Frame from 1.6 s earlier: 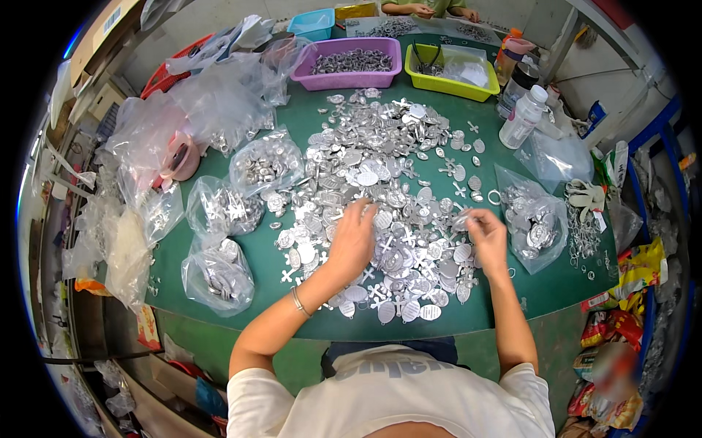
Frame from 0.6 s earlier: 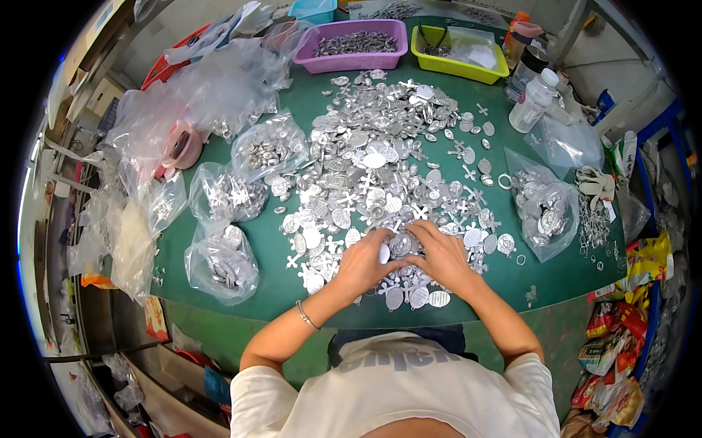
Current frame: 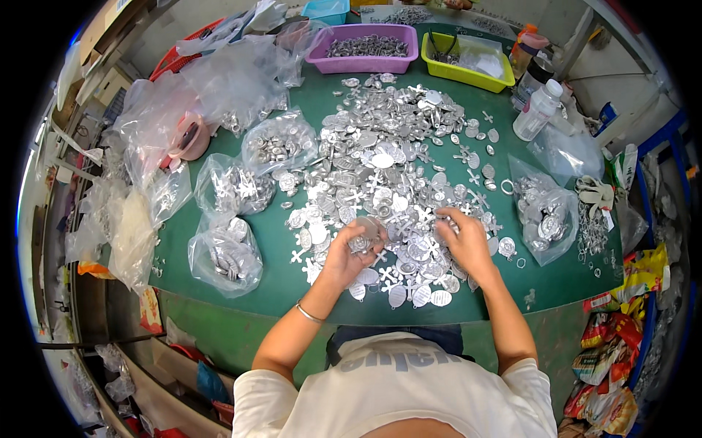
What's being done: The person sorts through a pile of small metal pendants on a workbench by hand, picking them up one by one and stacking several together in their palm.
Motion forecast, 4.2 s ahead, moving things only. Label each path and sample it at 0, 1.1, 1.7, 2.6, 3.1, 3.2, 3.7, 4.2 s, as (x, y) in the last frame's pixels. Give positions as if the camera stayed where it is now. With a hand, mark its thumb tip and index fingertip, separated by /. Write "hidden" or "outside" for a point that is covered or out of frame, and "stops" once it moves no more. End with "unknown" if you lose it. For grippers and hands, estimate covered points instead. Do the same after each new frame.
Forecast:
handful of silver oval pendants: (448, 224) hidden hidden (419, 130) (394, 114) (402, 112) (399, 130) (437, 127)
left hand: (357, 219)/(376, 224) (351, 194)/(343, 183) (337, 171)/(338, 157) (338, 170)/(328, 162) (333, 166)/(326, 147) (332, 167)/(325, 149) (334, 168)/(325, 155) (320, 150)/(311, 147)
right hand: (436, 229)/(439, 220) (389, 176)/(400, 159) (368, 160)/(369, 146) (409, 107)/(406, 111) (390, 81)/(374, 95) (387, 104)/(387, 105) (396, 132)/(395, 124) (430, 114)/(422, 109)

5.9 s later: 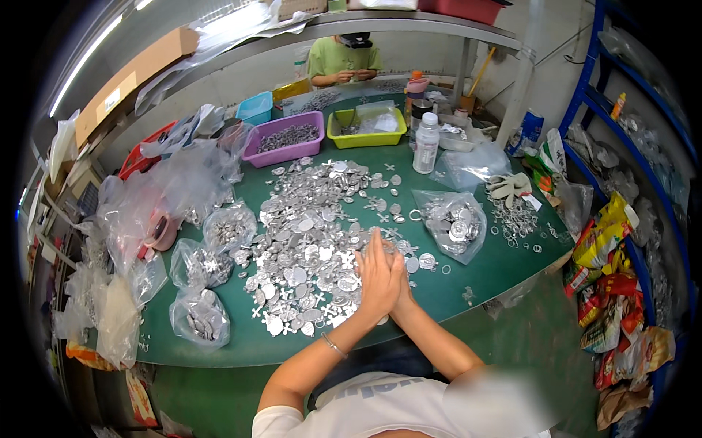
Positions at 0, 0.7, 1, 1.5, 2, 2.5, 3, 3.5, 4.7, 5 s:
clear plastic bag of oval pendants: (454, 224) (455, 221) (455, 223) (452, 222) (448, 225) (457, 199) (459, 208) (458, 219) stops
handful of silver oval pendants: hidden (462, 224) (460, 209) hidden hidden hidden hidden hidden hidden hidden
left hand: (397, 255)/(376, 231) (440, 206)/(436, 206) (439, 197)/(436, 196) (438, 199)/(435, 195) (429, 224)/(418, 230) (435, 188)/(431, 200) (435, 233)/(422, 221) (334, 299)/(326, 281) (319, 281)/(318, 263) (328, 288)/(330, 272)
right hand: (383, 252)/(378, 245) (467, 213)/(467, 209) (450, 213)/(468, 192) (443, 225)/(450, 193) (472, 236)/(475, 231) (487, 200)/(485, 194) (481, 224)/(494, 207) (376, 255)/(372, 242) (383, 260)/(379, 247) (369, 277)/(369, 266)

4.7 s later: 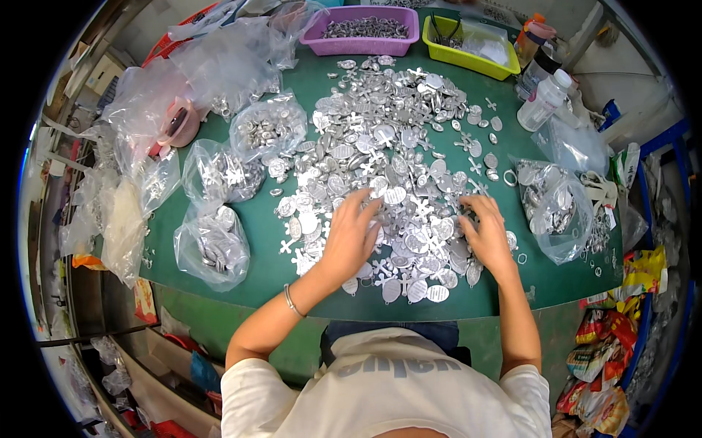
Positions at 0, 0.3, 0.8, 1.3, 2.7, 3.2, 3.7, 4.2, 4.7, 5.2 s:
handful of silver oval pendants: hidden hidden hidden (398, 247) (404, 297) (400, 295) (395, 293) (390, 291) (405, 325) (407, 319)
handful of silver oval pendants: (469, 218) (476, 230) (486, 250) (498, 244) (465, 281) (467, 259) (479, 277) (472, 287) (465, 297) hidden
left hand: (377, 225)/(383, 202) (383, 232)/(391, 213) (413, 260)/(423, 236) (389, 234)/(414, 239) (405, 279)/(421, 280) (418, 310)/(423, 272) (416, 299)/(418, 275) (387, 282)/(399, 280) (414, 302)/(431, 305) (407, 295)/(427, 296)
right hand: (461, 221)/(461, 203) (436, 234)/(442, 222) (466, 252)/(474, 231) (506, 237)/(498, 242) (448, 281)/(458, 269) (470, 258)/(473, 256) (470, 265)/(469, 247) (434, 296)/(437, 282) (456, 280)/(450, 281) (432, 302)/(438, 274)

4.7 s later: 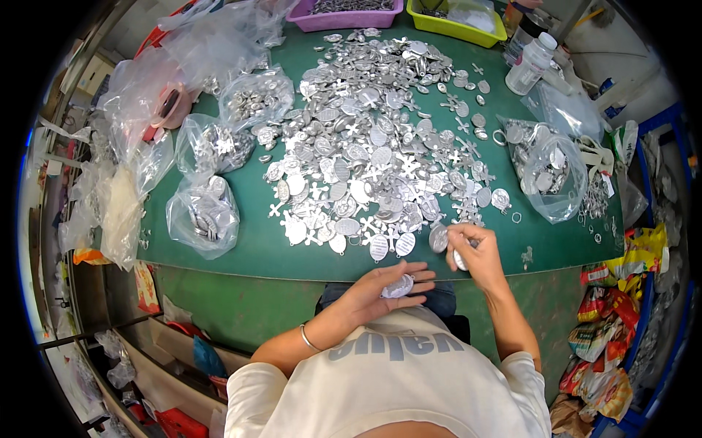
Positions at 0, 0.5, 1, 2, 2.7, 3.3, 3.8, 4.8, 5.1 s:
handful of silver oval pendants: (397, 287) (399, 279) (386, 262) (337, 249) hidden hidden hidden hidden hidden
handful of silver oval pendants: hidden hidden hidden hidden hidden hidden hidden (466, 190) (505, 196)
left hand: (405, 261)/(424, 266) (397, 253)/(419, 254) (405, 271)/(410, 256) (324, 216)/(337, 210) (217, 203)/(195, 195) (425, 190)/(436, 181) (423, 191)/(438, 185) (437, 193)/(439, 175) (431, 188)/(438, 171)
right hand: (448, 238)/(443, 239) (423, 258)/(428, 228) (457, 203)/(456, 200) (442, 240)/(438, 227) (470, 198)/(474, 181) (468, 181)/(464, 170) (482, 209)/(490, 186) (456, 192)/(473, 186) (505, 176)/(501, 169)

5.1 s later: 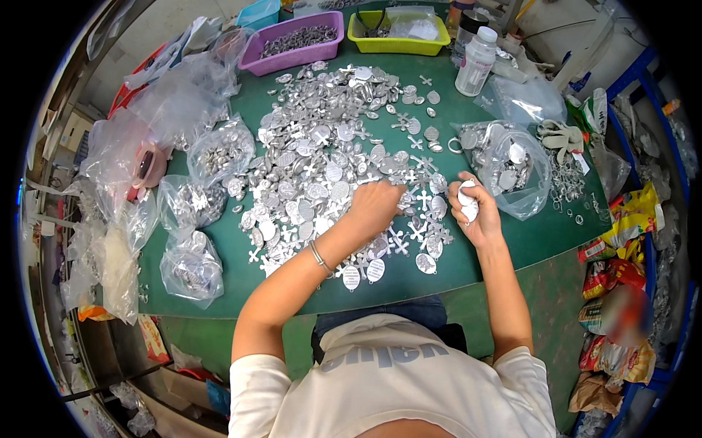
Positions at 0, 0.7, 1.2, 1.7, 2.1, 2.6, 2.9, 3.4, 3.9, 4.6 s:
handful of silver oval pendants: (467, 204) hidden hidden (418, 164) (392, 140) (355, 150) (351, 153) (389, 156) (348, 174) hidden
handful of silver oval pendants: hidden hidden (358, 187) hidden hidden hidden hidden (296, 194) (289, 208) (280, 226)
left hand: (396, 210)/(400, 193) (400, 210)/(393, 203) (362, 164)/(367, 177) (348, 195)/(334, 186) (349, 192)/(336, 181) (327, 169)/(321, 180) (346, 175)/(328, 165) (293, 171)/(296, 172) (327, 193)/(316, 187) (260, 205)/(272, 197)
right hand: (464, 184)/(459, 179) (407, 169)/(407, 153) (406, 167)/(406, 157) (409, 135)/(401, 139) (379, 146)/(390, 148) (343, 157)/(343, 139) (344, 165)/(347, 145) (381, 128)/(379, 135) (339, 178)/(334, 168) (319, 199)/(321, 188)

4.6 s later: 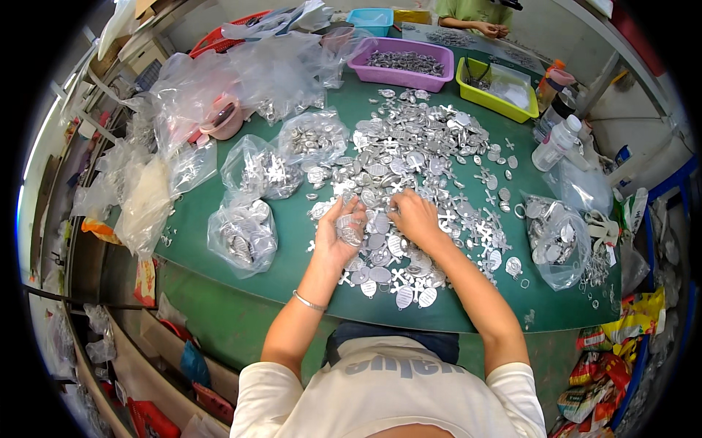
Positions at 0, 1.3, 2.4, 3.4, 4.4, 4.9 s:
handful of silver oval pendants: hidden (409, 208) (438, 221) hidden hidden hidden
handful of silver oval pendants: (350, 228) (342, 230) (362, 222) (387, 221) (249, 233) hidden
left hand: (338, 201)/(352, 198) (341, 211)/(343, 212) (374, 209)/(373, 207) (393, 223)/(397, 211) (234, 225)/(233, 220) (270, 210)/(259, 204)
right hand: (391, 216)/(397, 207) (391, 210)/(389, 203) (440, 196)/(428, 189) (387, 219)/(393, 196) (265, 216)/(264, 201) (273, 214)/(276, 198)

